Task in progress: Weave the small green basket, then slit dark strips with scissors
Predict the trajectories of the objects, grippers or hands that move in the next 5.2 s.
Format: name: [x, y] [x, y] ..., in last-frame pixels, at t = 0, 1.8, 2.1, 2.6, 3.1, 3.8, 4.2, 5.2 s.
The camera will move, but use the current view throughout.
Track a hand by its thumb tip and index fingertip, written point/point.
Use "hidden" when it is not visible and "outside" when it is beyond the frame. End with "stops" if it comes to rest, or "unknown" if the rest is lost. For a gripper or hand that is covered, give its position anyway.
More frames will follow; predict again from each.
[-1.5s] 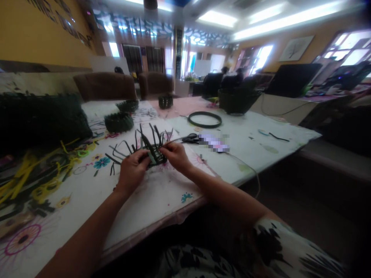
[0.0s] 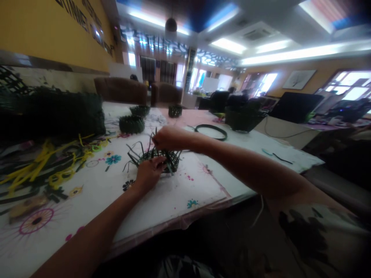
small unfinished green woven basket: [160, 160] [154, 152] [160, 154] [162, 155] [166, 159] [164, 159] stops
left hand: [165, 165]/[167, 161] [152, 153]/[154, 152] [159, 155]/[156, 153] [161, 157]/[158, 155] [168, 165]/[164, 163] [168, 168]/[163, 171] [170, 173]/[167, 174] [165, 159]/[160, 161]
right hand: [159, 147]/[160, 150] [160, 159]/[160, 167] [182, 143]/[181, 149] [181, 148]/[179, 152] [182, 151]/[179, 157] [181, 152]/[180, 158] [182, 142]/[182, 145] [188, 155]/[186, 163]

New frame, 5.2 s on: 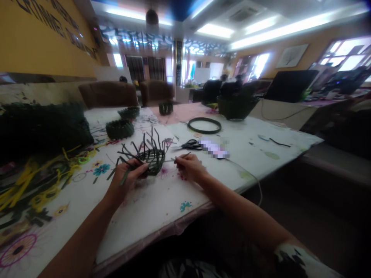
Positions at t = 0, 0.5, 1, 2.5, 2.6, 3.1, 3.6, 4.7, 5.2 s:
small unfinished green woven basket: [148, 161] [143, 161] [136, 150] [143, 154] [140, 155] [143, 155] [142, 156] [144, 158] [138, 155]
left hand: [148, 165]/[145, 166] [146, 164]/[144, 164] [131, 156]/[126, 149] [148, 164]/[145, 156] [142, 161]/[141, 159] [140, 161]/[139, 160] [144, 163]/[143, 162] [146, 163]/[146, 165] [139, 161]/[136, 161]
right hand: [176, 156]/[175, 164] [154, 174]/[154, 159] [145, 155]/[144, 150] [149, 162]/[146, 158] [148, 163]/[146, 155] [155, 151]/[156, 150] [155, 157]/[155, 159] [150, 166]/[150, 170] [154, 160]/[152, 161]

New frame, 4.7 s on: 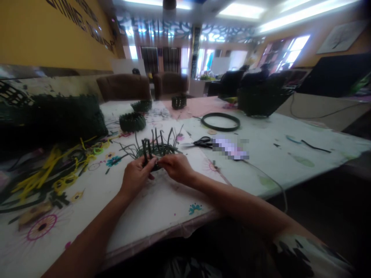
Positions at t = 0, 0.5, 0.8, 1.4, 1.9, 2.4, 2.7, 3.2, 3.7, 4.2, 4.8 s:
small unfinished green woven basket: [154, 154] [148, 150] [142, 148] [147, 146] [141, 146] [149, 151] [150, 153] [150, 150] [148, 151] [152, 152] [151, 152]
left hand: [156, 159]/[156, 162] [149, 156]/[146, 156] [143, 155]/[141, 155] [147, 158]/[145, 161] [141, 154]/[138, 156] [143, 154]/[140, 153] [144, 155]/[138, 154] [139, 155]/[124, 142] [152, 159]/[150, 159] [153, 162]/[153, 163] [158, 165]/[158, 168]
right hand: [160, 163]/[159, 166] [165, 156]/[162, 157] [176, 149]/[173, 156] [175, 141]/[176, 148] [169, 155]/[171, 162] [169, 153]/[173, 156] [167, 155]/[174, 155] [165, 157]/[172, 157] [162, 158]/[169, 162] [165, 157]/[164, 154] [166, 156]/[161, 158]

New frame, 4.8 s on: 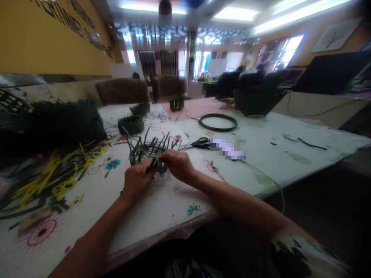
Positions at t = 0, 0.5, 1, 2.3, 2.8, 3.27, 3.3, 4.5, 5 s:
small unfinished green woven basket: [149, 154] [145, 155] [140, 151] [141, 153] [145, 154] [146, 156] stops
left hand: [156, 167]/[155, 170] [151, 163]/[151, 163] [148, 165]/[149, 163] [150, 167]/[152, 167] [153, 168]/[154, 169] [151, 161]/[148, 162] [150, 161]/[147, 162] [154, 163]/[149, 165] [151, 161]/[147, 163]
right hand: [164, 158]/[159, 160] [160, 159]/[159, 158] [158, 166]/[154, 167] [161, 168]/[159, 174] [167, 157]/[168, 164] [161, 167]/[158, 172] [161, 166]/[160, 172] [162, 158]/[168, 164] [165, 153]/[168, 156]

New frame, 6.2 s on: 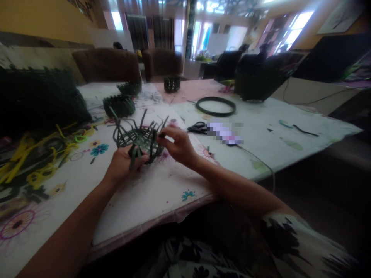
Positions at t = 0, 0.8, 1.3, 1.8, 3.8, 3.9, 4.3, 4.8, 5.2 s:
small unfinished green woven basket: [139, 143] [141, 143] [142, 143] [140, 145] [145, 135] [144, 136] [150, 135] [147, 138] [148, 138]
left hand: [151, 156]/[147, 157] [146, 148]/[144, 150] [145, 148]/[142, 150] [151, 157]/[148, 155] [134, 144]/[117, 118] [135, 143]/[111, 116] [147, 150]/[139, 132] [150, 151]/[141, 140] [149, 151]/[142, 141]
right hand: [157, 137]/[164, 144] [162, 133]/[165, 140] [160, 135]/[162, 139] [156, 139]/[162, 145] [147, 147]/[156, 141] [147, 148]/[156, 142] [148, 148]/[156, 142] [148, 150]/[153, 142] [150, 146]/[153, 142]

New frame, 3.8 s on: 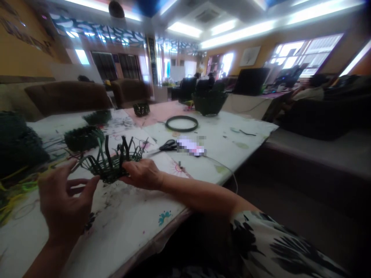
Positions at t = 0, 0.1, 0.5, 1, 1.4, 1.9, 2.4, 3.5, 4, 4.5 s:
small unfinished green woven basket: [112, 167] [111, 168] [117, 166] [115, 170] [115, 169] [117, 167] [109, 165] [108, 167] [99, 180] hidden
left hand: [99, 180]/[77, 158] [99, 179]/[69, 158] [115, 182]/[103, 167] [118, 182]/[108, 173] [119, 183]/[109, 174] [115, 182]/[112, 172] [111, 184]/[107, 176] [68, 181]/[64, 177] [63, 190]/[65, 182] unknown
right hand: [115, 179]/[126, 170] [115, 180]/[126, 170] [116, 180]/[125, 171] [116, 181]/[123, 172] [118, 177]/[123, 171] [118, 179]/[120, 173] [124, 170]/[128, 162] [135, 163]/[130, 161] [125, 171]/[124, 177] [125, 139]/[127, 141]

